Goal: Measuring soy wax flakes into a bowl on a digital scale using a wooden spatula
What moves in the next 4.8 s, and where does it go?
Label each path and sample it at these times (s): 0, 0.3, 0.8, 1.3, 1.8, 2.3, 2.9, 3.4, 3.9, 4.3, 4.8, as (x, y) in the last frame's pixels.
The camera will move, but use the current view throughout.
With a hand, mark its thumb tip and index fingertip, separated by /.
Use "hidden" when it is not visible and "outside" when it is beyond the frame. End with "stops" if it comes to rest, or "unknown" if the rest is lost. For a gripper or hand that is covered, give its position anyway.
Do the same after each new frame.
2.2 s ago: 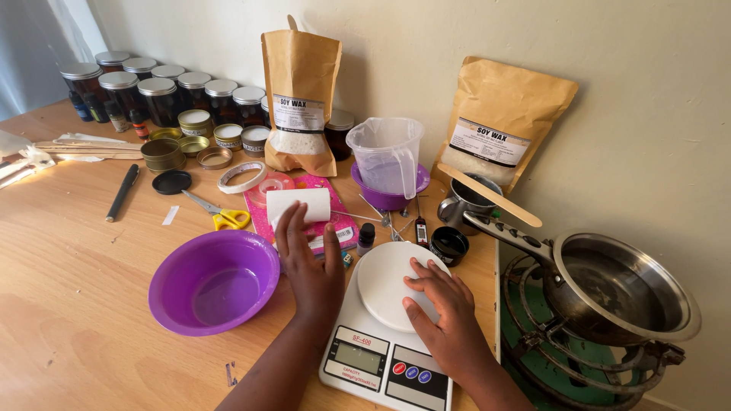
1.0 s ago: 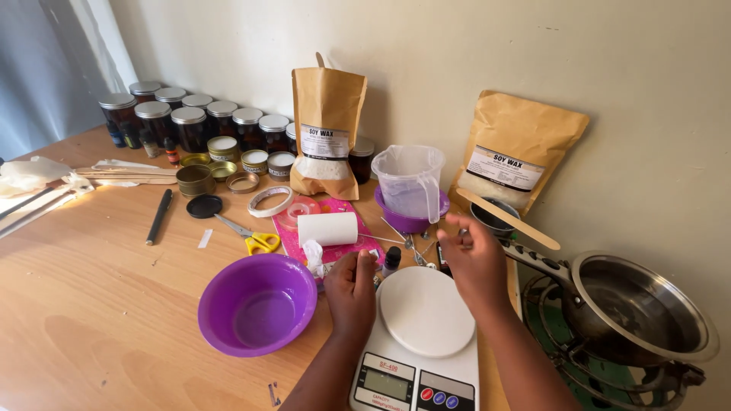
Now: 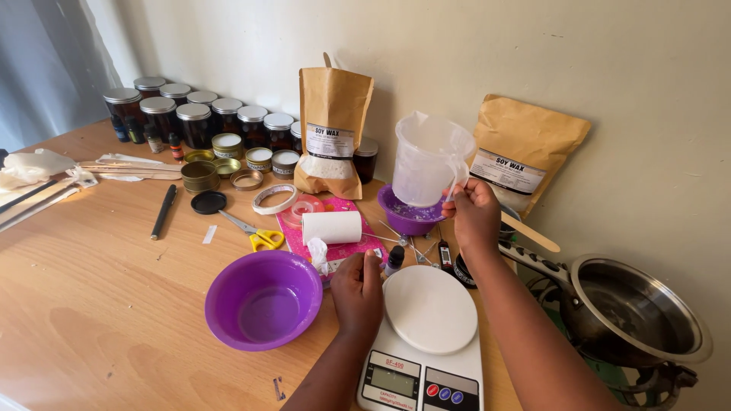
clear plastic measuring jug: (429, 160) (427, 175) (426, 184) stops
purple plastic bowl: (264, 301) (264, 301) (264, 301) (262, 303) (269, 261) (444, 263) (437, 284) stops
left hand: (368, 253)/(376, 278) (368, 253)/(374, 279) (367, 253)/(378, 271) (370, 273)/(375, 270) (369, 272)/(376, 282) (364, 252)/(381, 263) (382, 252)/(375, 284) (375, 250)/(370, 290) (370, 249)/(393, 284) (367, 249)/(396, 274) (376, 256)/(375, 288)
right hand: (457, 189)/(453, 187) (449, 199)/(447, 199) (422, 208)/(430, 191) (306, 275)/(313, 266) (319, 241)/(319, 237) (497, 272)/(498, 270) (484, 362)/(467, 353) outside/(432, 392) outside/(437, 383) (489, 361)/(502, 374) (485, 362)/(481, 352)

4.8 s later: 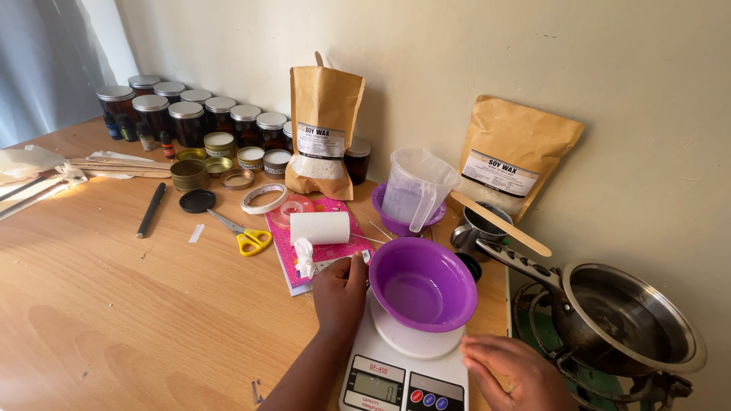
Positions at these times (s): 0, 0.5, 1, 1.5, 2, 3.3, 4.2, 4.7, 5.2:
brown paper soy wax bag: (323, 134) (323, 134) (323, 134) (323, 134) (323, 134) (308, 122) (346, 174) (334, 217) (328, 219)
flat wooden spatula: (319, 59) (319, 59) (319, 59) (319, 59) (319, 59) (275, 49) (407, 62) (427, 173) (384, 219)
left hand: (358, 256)/(355, 289) (357, 257)/(355, 290) (360, 256)/(348, 289) (354, 256)/(363, 285) (328, 250)/(363, 271) (330, 248)/(358, 273) (309, 259)/(337, 221) (274, 256)/(314, 229) (277, 253)/(299, 214)
right hand: (463, 366)/(460, 356) (462, 363)/(469, 370) (466, 356)/(484, 391) (423, 358)/(437, 390) (337, 141)/(337, 155) (339, 123)/(341, 138) (365, 199)/(344, 219) (317, 261)/(300, 274) (453, 317)/(438, 297)

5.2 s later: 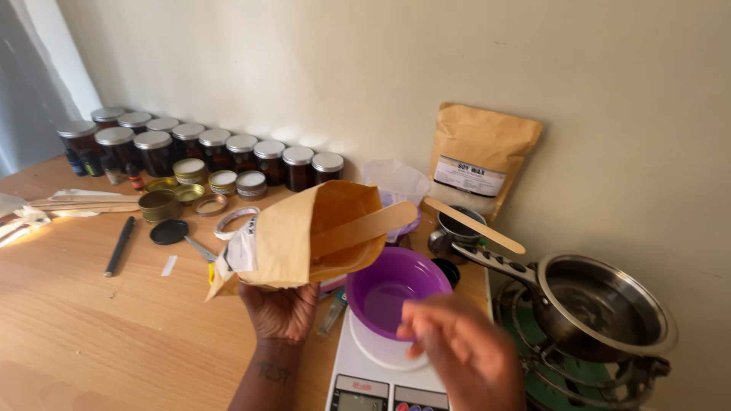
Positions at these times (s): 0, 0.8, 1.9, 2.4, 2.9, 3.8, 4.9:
brown paper soy wax bag: (297, 237) (299, 243) (320, 249) (321, 253) (317, 247) (306, 236) (303, 232)
flat wooden spatula: (354, 232) (362, 262) (409, 277) (419, 276) (385, 267) (375, 265) (380, 263)
left hand: (246, 278)/(268, 235) (243, 271)/(275, 233) (266, 271)/(290, 235) (266, 265)/(295, 236) (262, 266)/(285, 238) (252, 259)/(285, 240) (251, 270)/(277, 239)
right hand: (418, 326)/(403, 308) (421, 269)/(418, 249) (436, 311)/(435, 269) (442, 292)/(434, 267) (423, 268)/(394, 253) (425, 263)/(408, 243) (444, 272)/(426, 250)

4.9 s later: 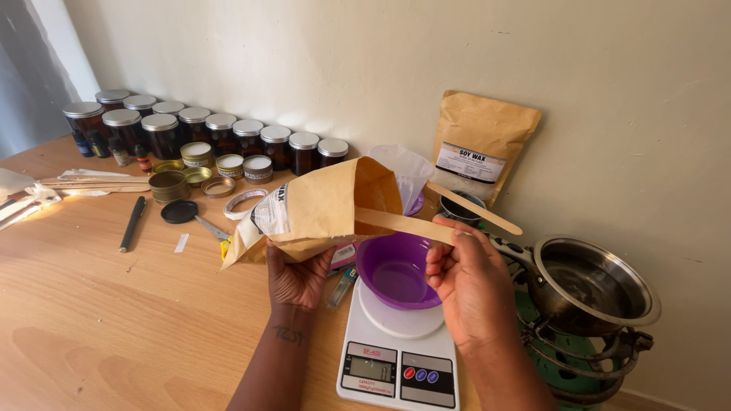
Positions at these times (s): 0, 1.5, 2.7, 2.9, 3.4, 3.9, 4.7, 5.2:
flat wooden spatula: (402, 224) (454, 256) (401, 225) (395, 230) (397, 239) (391, 230) (446, 205) (499, 236)
right hand: (455, 240)/(437, 221) (492, 273)/(464, 262) (429, 215)/(408, 211) (414, 224)/(400, 218) (418, 235)/(404, 230) (426, 233)/(411, 224) (526, 216)/(506, 204) (569, 238)/(544, 231)

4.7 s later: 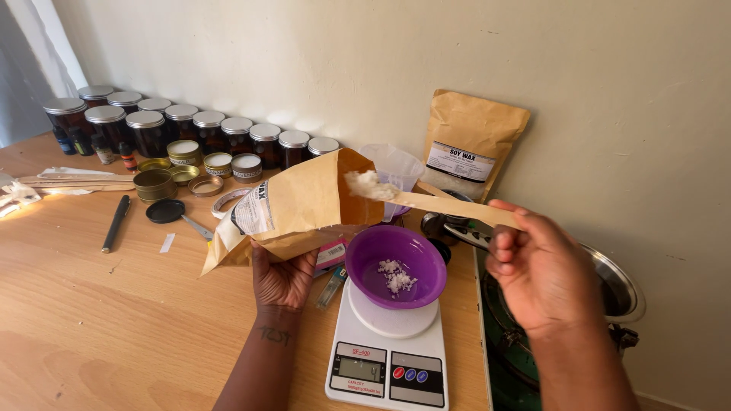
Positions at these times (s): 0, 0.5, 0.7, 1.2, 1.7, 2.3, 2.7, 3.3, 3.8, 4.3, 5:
flat wooden spatula: (436, 204) (489, 235) (446, 261) (484, 240) (430, 212) (372, 241) (374, 243) (361, 231) (388, 221) (444, 211) (441, 266)
right hand: (515, 215)/(496, 203) (558, 237)/(533, 230) (486, 267)/(458, 260) (545, 239)/(524, 234) (479, 198)/(459, 198) (396, 235)/(384, 230) (398, 238)/(384, 232) (391, 232)/(377, 224) (435, 226)/(418, 216) (519, 222)/(498, 212) (474, 286)/(455, 267)

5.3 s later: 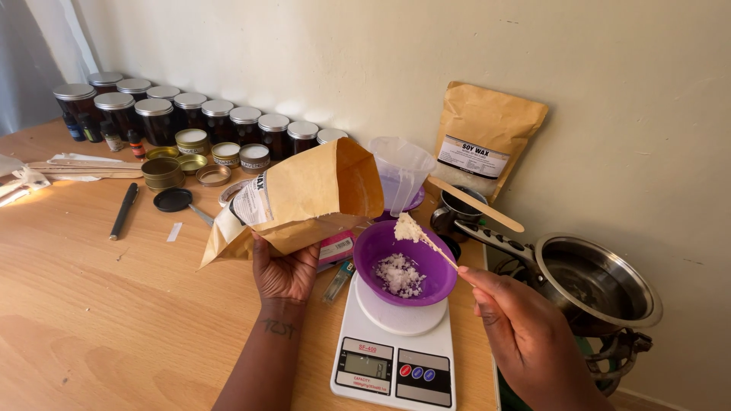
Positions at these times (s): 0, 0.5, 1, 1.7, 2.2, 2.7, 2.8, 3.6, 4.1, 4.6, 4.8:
brown paper soy wax bag: (298, 200) (298, 199) (301, 202) (311, 213) (311, 211) (299, 204) stops
flat wooden spatula: (440, 251) (439, 261) (518, 216) (383, 243) (386, 243) (413, 212) (424, 211) (475, 271) (445, 266) (442, 273) (454, 258)
right hand: (480, 302)/(464, 270) (477, 307)/(462, 275) (599, 246)/(573, 229) (398, 234)/(380, 232) (416, 244)/(405, 241) (478, 223)/(455, 214) (493, 222)/(469, 211) (536, 272)/(510, 261) (495, 309)/(473, 282) (489, 316)/(470, 285) (497, 310)/(479, 282)

